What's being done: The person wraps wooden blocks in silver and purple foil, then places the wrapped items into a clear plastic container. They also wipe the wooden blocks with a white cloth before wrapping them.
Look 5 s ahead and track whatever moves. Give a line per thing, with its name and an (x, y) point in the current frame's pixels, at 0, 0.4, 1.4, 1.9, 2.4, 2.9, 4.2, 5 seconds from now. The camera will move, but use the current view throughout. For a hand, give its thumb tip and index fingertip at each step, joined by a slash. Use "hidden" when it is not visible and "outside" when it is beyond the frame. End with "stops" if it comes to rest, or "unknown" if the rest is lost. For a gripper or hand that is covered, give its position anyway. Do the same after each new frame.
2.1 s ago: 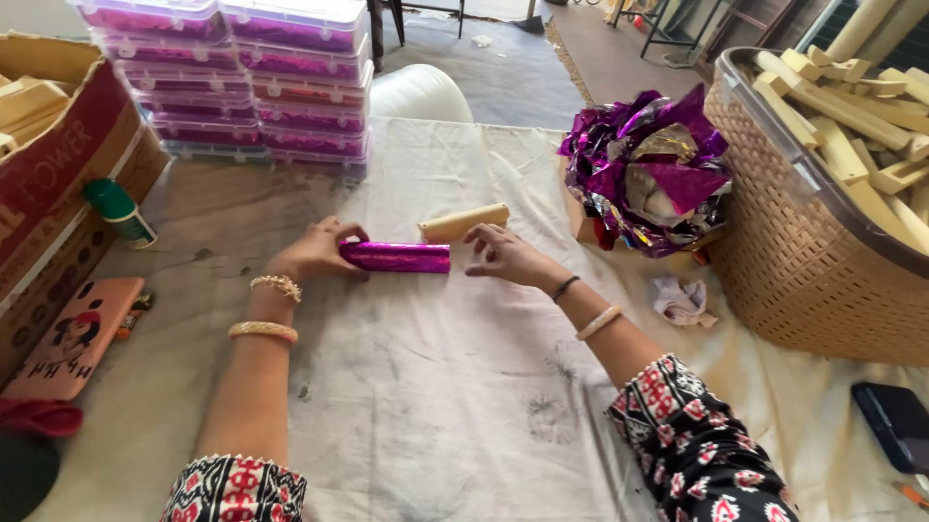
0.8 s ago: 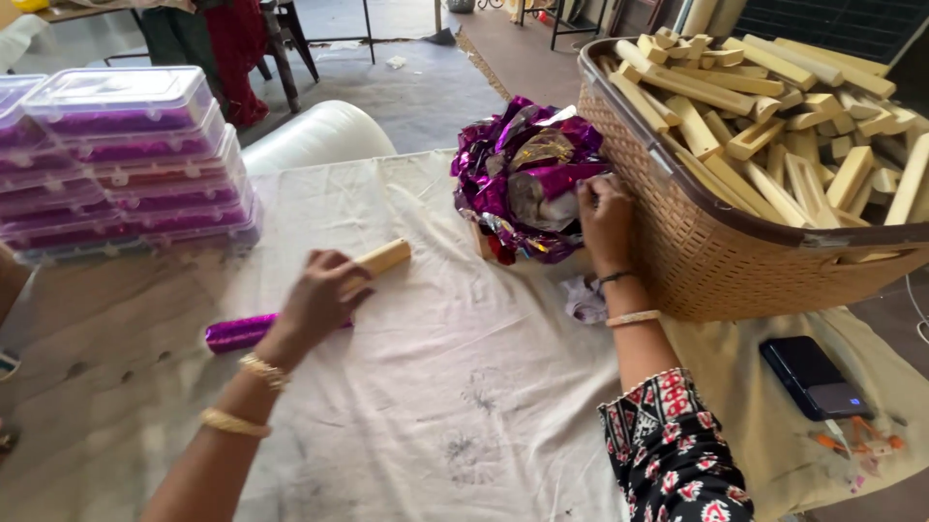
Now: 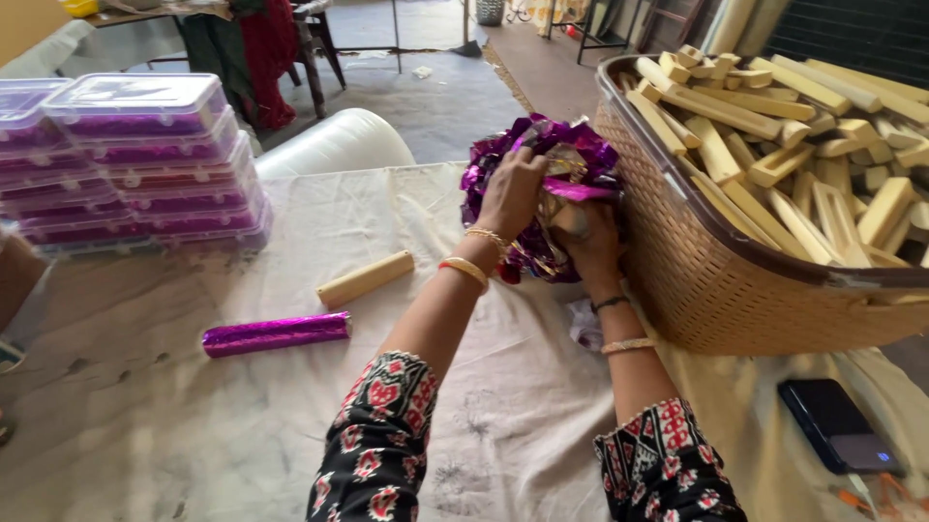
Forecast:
purple and silver foil sheet: (572, 190) (544, 165) (497, 364) (534, 279) (545, 283) (476, 385) (449, 376) (428, 363)
smooth white stone: (570, 219) (577, 209) (557, 226) (563, 204) (556, 217) (550, 229) (563, 221) (563, 221)
left hand: (533, 178)/(542, 166) (515, 194)/(507, 186) (475, 325)/(473, 323) (505, 254)/(507, 253) (517, 244)/(518, 230) (421, 366)/(427, 378) (451, 439)/(461, 385) (462, 448)/(471, 370)
right hand: (552, 230)/(574, 193) (557, 211)/(582, 187) (542, 231)/(551, 205) (542, 212)/(575, 184) (558, 217)/(558, 202) (547, 201)/(563, 197) (441, 317)/(443, 291) (373, 298)/(357, 276)

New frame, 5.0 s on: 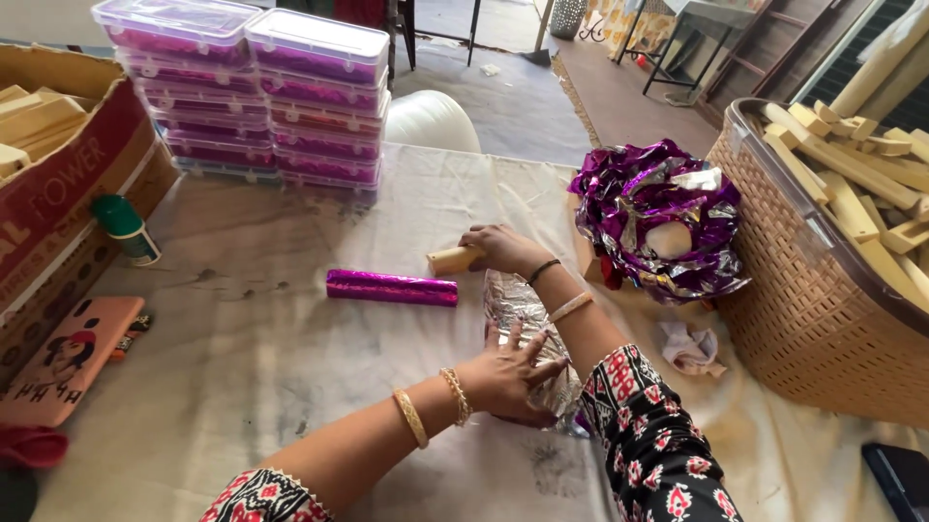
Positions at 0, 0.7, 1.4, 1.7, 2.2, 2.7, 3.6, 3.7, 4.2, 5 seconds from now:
wooden block: (467, 257) (537, 314) (545, 332) (542, 336) (543, 339) (545, 336) (545, 340) (545, 339) (553, 336) (547, 343)
purple and silver foil sheet: (528, 341) (550, 359) (542, 359) (536, 350) (541, 356) (536, 317) (539, 358) (539, 359) (546, 373) (543, 381)
left hand: (555, 424)/(564, 357) (553, 426)/(560, 363) (514, 345)/(514, 312) (510, 350)/(509, 317) (506, 359)/(507, 325) (496, 348)/(502, 323) (507, 353)/(503, 320) (506, 352)/(503, 319) (517, 328)/(530, 265) (509, 359)/(499, 359)
right hand: (472, 271)/(462, 246) (539, 330)/(541, 307) (579, 353)/(562, 315) (583, 355)/(567, 324) (578, 357)/(567, 327) (553, 302)/(555, 271) (562, 287)/(559, 273) (562, 290)/(558, 278) (574, 314)/(566, 308) (577, 367)/(564, 358)

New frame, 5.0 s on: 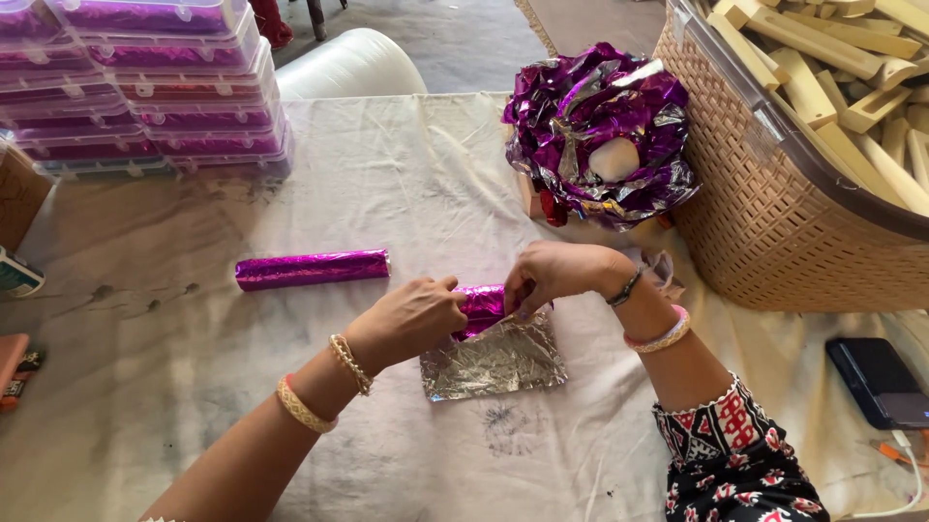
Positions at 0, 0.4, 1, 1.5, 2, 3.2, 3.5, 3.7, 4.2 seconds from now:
purple and silver foil sheet: (491, 342) (492, 341) (489, 337) (486, 319) (491, 308) (490, 332) (489, 334) (489, 329) (491, 320)
left hand: (452, 325)/(442, 328) (447, 322)/(446, 320) (457, 303)/(470, 286) (439, 291)/(452, 273) (448, 291)/(459, 281) (427, 299)/(460, 286) (435, 339)/(454, 307) (479, 400)/(482, 354) (471, 365)/(478, 358)
right hand: (523, 321)/(510, 314) (515, 306)/(506, 283) (513, 305)/(499, 276) (513, 294)/(502, 266) (527, 298)/(506, 268) (537, 308)/(513, 288) (538, 308)/(513, 291) (533, 313)/(514, 288) (515, 287)/(504, 271)

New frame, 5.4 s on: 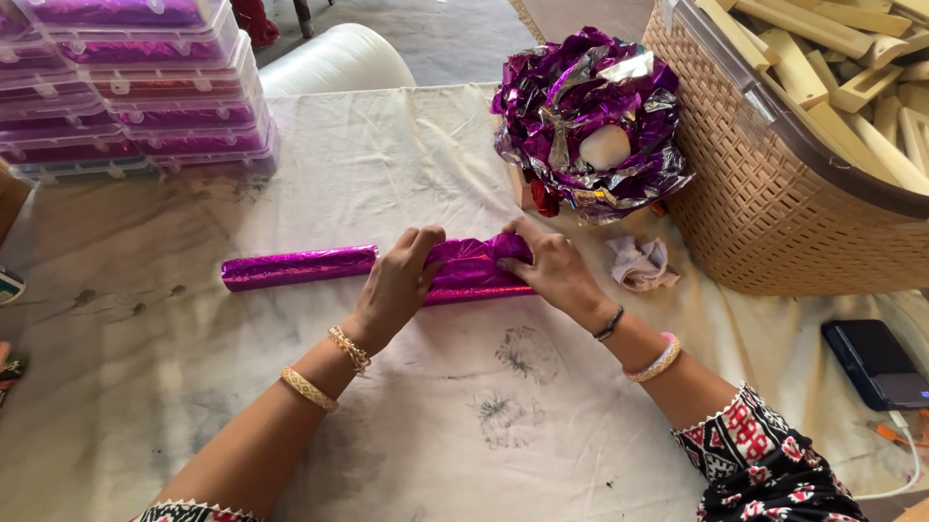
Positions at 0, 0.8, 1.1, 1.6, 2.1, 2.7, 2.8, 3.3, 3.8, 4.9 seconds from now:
purple and silver foil sheet: (473, 271) (473, 278) (474, 278) (486, 274) (481, 292) stops
left hand: (443, 254)/(440, 237) (437, 270)/(439, 271) (435, 269)/(432, 272) (472, 302)/(475, 275) (478, 313)/(480, 276) (479, 318)/(485, 280) (479, 317)/(485, 279) (478, 318)/(484, 281) (478, 320)/(481, 280) (467, 317)/(474, 283)
right hand: (503, 262)/(506, 234) (502, 261)/(497, 245) (502, 260)/(494, 247) (505, 262)/(499, 238) (497, 280)/(492, 275) (505, 265)/(504, 254) (510, 274)/(502, 262) (523, 302)/(519, 277) (527, 293)/(526, 272) (541, 285)/(538, 282)

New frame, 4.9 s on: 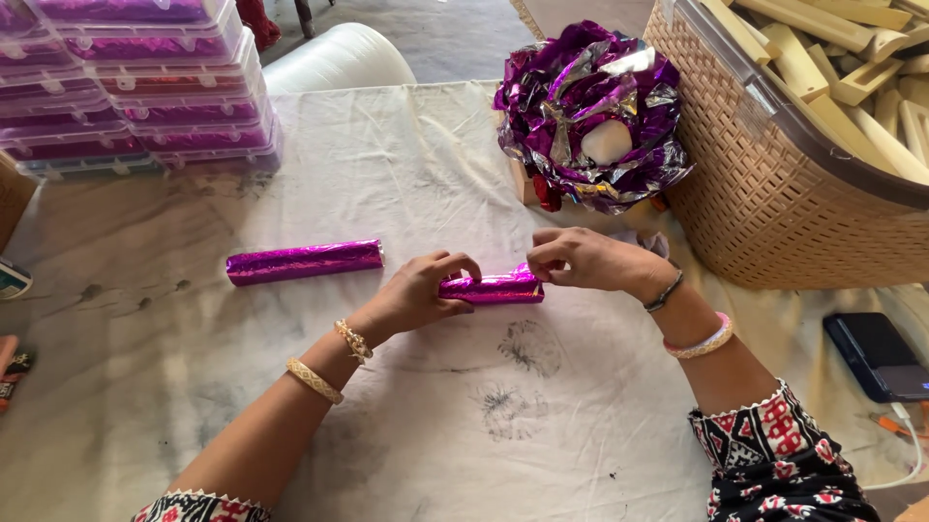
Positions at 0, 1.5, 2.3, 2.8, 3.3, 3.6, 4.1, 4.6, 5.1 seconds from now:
left hand: (470, 312)/(477, 277) (471, 303)/(473, 272) (470, 300)/(472, 268) (468, 303)/(473, 270) (464, 297)/(459, 263) (464, 297)/(461, 269) (462, 302)/(461, 271) (465, 297)/(455, 262) (456, 294)/(448, 259)
right hand: (543, 280)/(541, 277) (537, 270)/(534, 251) (528, 261)/(530, 242) (504, 304)/(484, 256) (507, 289)/(499, 261) (511, 299)/(501, 259) (511, 300)/(505, 271) (511, 295)/(503, 258) (511, 290)/(508, 255)

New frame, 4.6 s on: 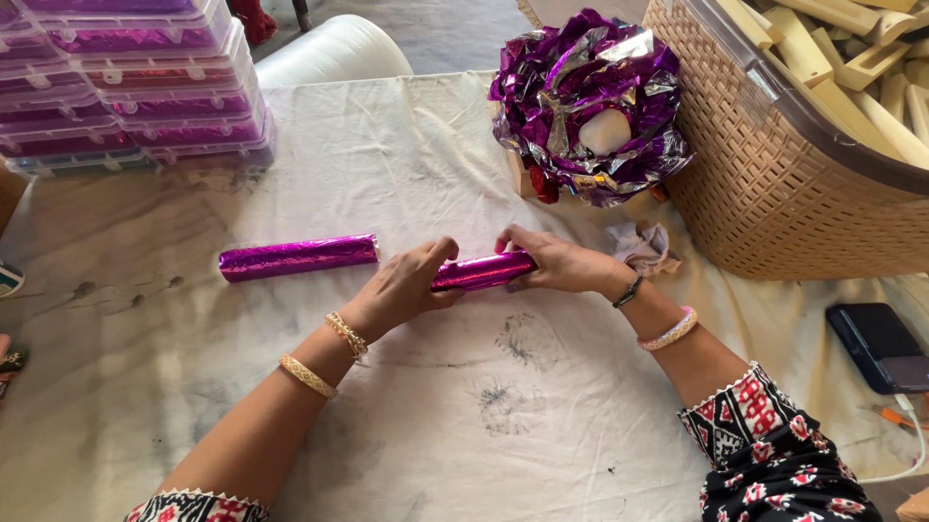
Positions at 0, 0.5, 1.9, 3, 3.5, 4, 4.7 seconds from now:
wooden block: (480, 271) (479, 267) (447, 220) (438, 217) stops
purple and silver foil sheet: (480, 271) (479, 267) (447, 220) (438, 217) stops
left hand: (461, 292)/(451, 258) (452, 290)/(444, 254) (465, 307)/(463, 296) (461, 301)/(460, 289) (467, 303)/(471, 275) (466, 304)/(473, 260) (450, 408)/(448, 345)
right hand: (508, 291)/(500, 253) (508, 285)/(505, 250) (487, 237)/(495, 212) (478, 234)/(484, 202) (488, 189)/(494, 186) (674, 40)/(656, 71) (698, 15)/(676, 46)

